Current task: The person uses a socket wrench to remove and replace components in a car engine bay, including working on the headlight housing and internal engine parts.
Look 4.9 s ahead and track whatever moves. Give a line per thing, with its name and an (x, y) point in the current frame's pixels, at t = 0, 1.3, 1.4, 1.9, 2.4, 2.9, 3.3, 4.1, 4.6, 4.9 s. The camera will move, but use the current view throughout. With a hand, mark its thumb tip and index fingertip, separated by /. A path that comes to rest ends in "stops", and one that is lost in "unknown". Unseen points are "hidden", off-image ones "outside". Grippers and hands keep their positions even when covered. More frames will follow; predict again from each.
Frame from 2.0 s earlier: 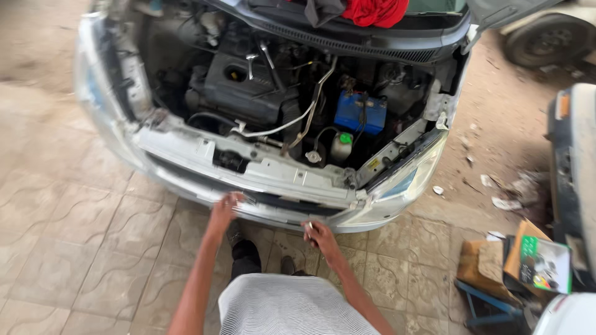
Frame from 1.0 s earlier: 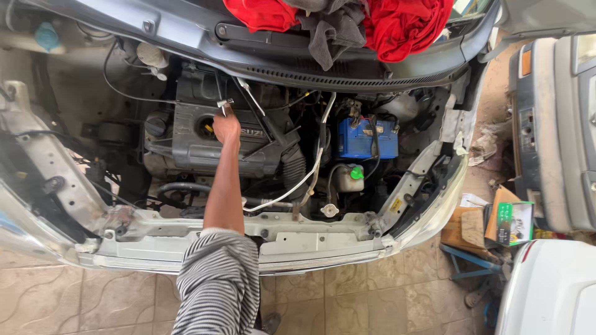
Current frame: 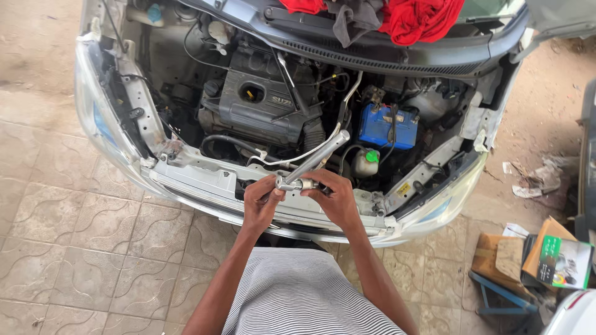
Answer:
chrome sliding T-handle wrench: (305, 167) (264, 145) (259, 138) (232, 157) (235, 153) (240, 150) (229, 151) (222, 143) (230, 144) (238, 137)
small chrome socket: (308, 184) (267, 176) (267, 173) (263, 182) (264, 182) (269, 182) (272, 179) (275, 178) stops
left hand: (283, 188)/(289, 184) (260, 178)/(266, 170) (259, 176)/(268, 171) (242, 179)/(271, 173) (242, 176)/(266, 179) (244, 175)/(275, 184) (248, 180)/(280, 171) (238, 160)/(270, 168) (244, 166)/(270, 172) (250, 166)/(273, 170)
right hand: (300, 195)/(303, 175) (265, 184)/(270, 170) (268, 183)/(274, 168) (267, 193)/(266, 172) (268, 192)/(265, 171) (273, 192)/(273, 176) (285, 187)/(273, 176) (264, 193)/(265, 167) (262, 191)/(267, 173) (268, 186)/(274, 170)

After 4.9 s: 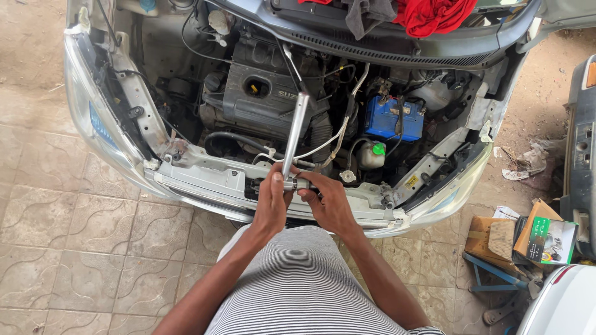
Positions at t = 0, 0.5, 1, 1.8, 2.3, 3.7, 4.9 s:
chrome sliding T-handle wrench: (291, 154) (277, 154) (249, 161) (229, 206) (212, 203) (235, 195) (180, 244)
small chrome socket: (315, 186) (315, 185) (325, 163) (279, 68) (272, 68) (268, 72) (268, 72)
small steel socket: (304, 184) (302, 184) (276, 188) (258, 231) (240, 224) (252, 219) (181, 236)
left hand: (276, 171)/(297, 174) (263, 164)/(293, 172) (267, 188)/(267, 177) (254, 225)/(250, 212) (235, 223)/(236, 216) (237, 204)/(246, 213) (182, 253)/(176, 229)
right hand: (297, 192)/(299, 174) (290, 199)/(295, 173) (318, 168)/(321, 150) (280, 73)/(281, 63) (273, 73)/(271, 63) (303, 189)/(302, 183) (180, 256)/(192, 241)

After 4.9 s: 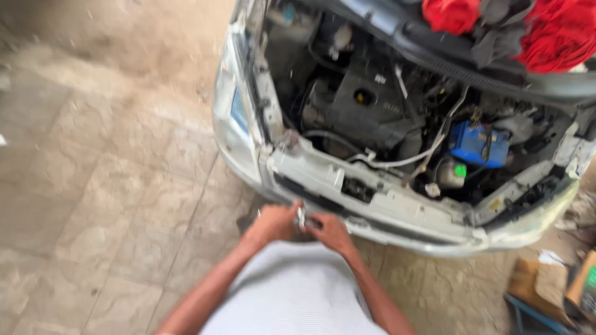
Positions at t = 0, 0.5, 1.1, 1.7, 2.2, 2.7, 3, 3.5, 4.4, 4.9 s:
chrome sliding T-handle wrench: (300, 219) (271, 171) (276, 157) (275, 159) (275, 155) (279, 151) (279, 151) (285, 153) (348, 177) (342, 171)
small steel socket: (302, 211) (275, 164) (277, 151) (278, 151) (279, 149) (283, 146) hidden hidden hidden hidden
left hand: (302, 227)/(298, 205) (269, 177)/(262, 170) (266, 151)/(267, 146) (266, 159)/(268, 156) (265, 152)/(270, 150) (268, 147)/(275, 147) (270, 146)/(277, 147) (273, 145)/(280, 147) (306, 153)/(312, 150) (282, 167)/(286, 167)
right hand: (302, 229)/(306, 219) (273, 176)/(286, 180) (277, 163)/(282, 171) (275, 161)/(283, 165) (275, 157)/(281, 159) (277, 151)/(286, 158) (280, 153)/(287, 166) (282, 153)/(284, 159) (351, 180)/(341, 192) (346, 174)/(340, 190)

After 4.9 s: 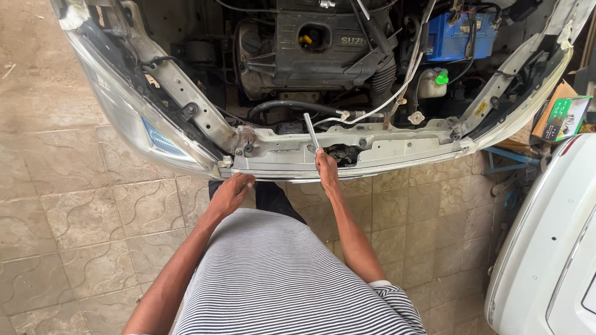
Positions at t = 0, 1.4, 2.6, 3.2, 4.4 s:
chrome sliding T-handle wrench: (316, 144) (294, 161) (273, 169) (281, 148) (276, 171)
small steel socket: hidden (306, 155) hidden (267, 165) (293, 173)
left hand: (249, 185)/(254, 179) (259, 180)/(262, 175) (261, 158)/(272, 154) (273, 172)/(276, 148) (287, 148)/(270, 159)
right hand: (322, 149)/(320, 166) (300, 171)/(298, 184) (281, 171)/(271, 185) (294, 161)/(284, 174) (284, 172)/(279, 207)

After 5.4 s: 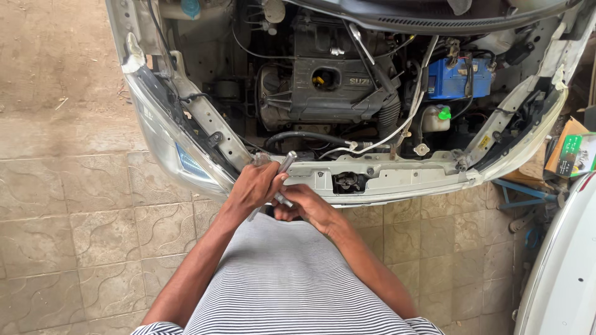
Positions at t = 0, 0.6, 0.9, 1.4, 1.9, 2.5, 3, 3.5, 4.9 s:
chrome sliding T-handle wrench: (274, 184) (276, 181) (296, 182) (304, 227) (299, 181) (303, 187) (229, 156) (257, 185) (234, 191)
small steel socket: (287, 203) hidden hidden hidden hidden (299, 207) (343, 183) (341, 80) (314, 49)
left hand: (286, 174)/(274, 179) (282, 174)/(279, 183) (298, 182)/(289, 188) (292, 209)/(307, 216) (290, 191)/(301, 179) (289, 195)/(291, 191) (218, 158)/(234, 168) (246, 187)/(260, 200) (227, 194)/(242, 203)
right hand: (284, 187)/(277, 205) (284, 193)/(283, 212) (292, 199)/(292, 220) (304, 225)/(297, 231) (297, 198)/(284, 199) (297, 211)/(289, 193) (342, 185)/(336, 180) (337, 85)/(343, 76) (334, 58)/(335, 44)

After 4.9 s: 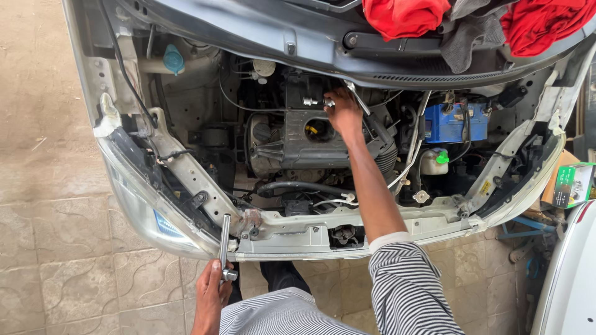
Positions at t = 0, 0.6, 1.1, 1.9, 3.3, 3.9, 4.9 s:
chrome sliding T-handle wrench: (223, 256) (220, 258) (255, 274) (282, 276) (263, 276) (262, 256) (296, 242)
small chrome socket: (329, 102) (334, 173) (319, 317) outside (290, 300) (292, 262) (317, 239)
left hand: (216, 261)/(233, 268) (213, 244)/(232, 251) (249, 272)/(270, 272) (274, 292)/(285, 277) (261, 268)/(276, 272) (267, 261)/(277, 252) (308, 236)/(305, 236)
right hand: (327, 109)/(327, 96) (329, 176)/(328, 156) (325, 307)/(324, 272) (285, 312)/(295, 305) (270, 298)/(263, 283) (281, 282)/(284, 273) (308, 258)/(311, 255)

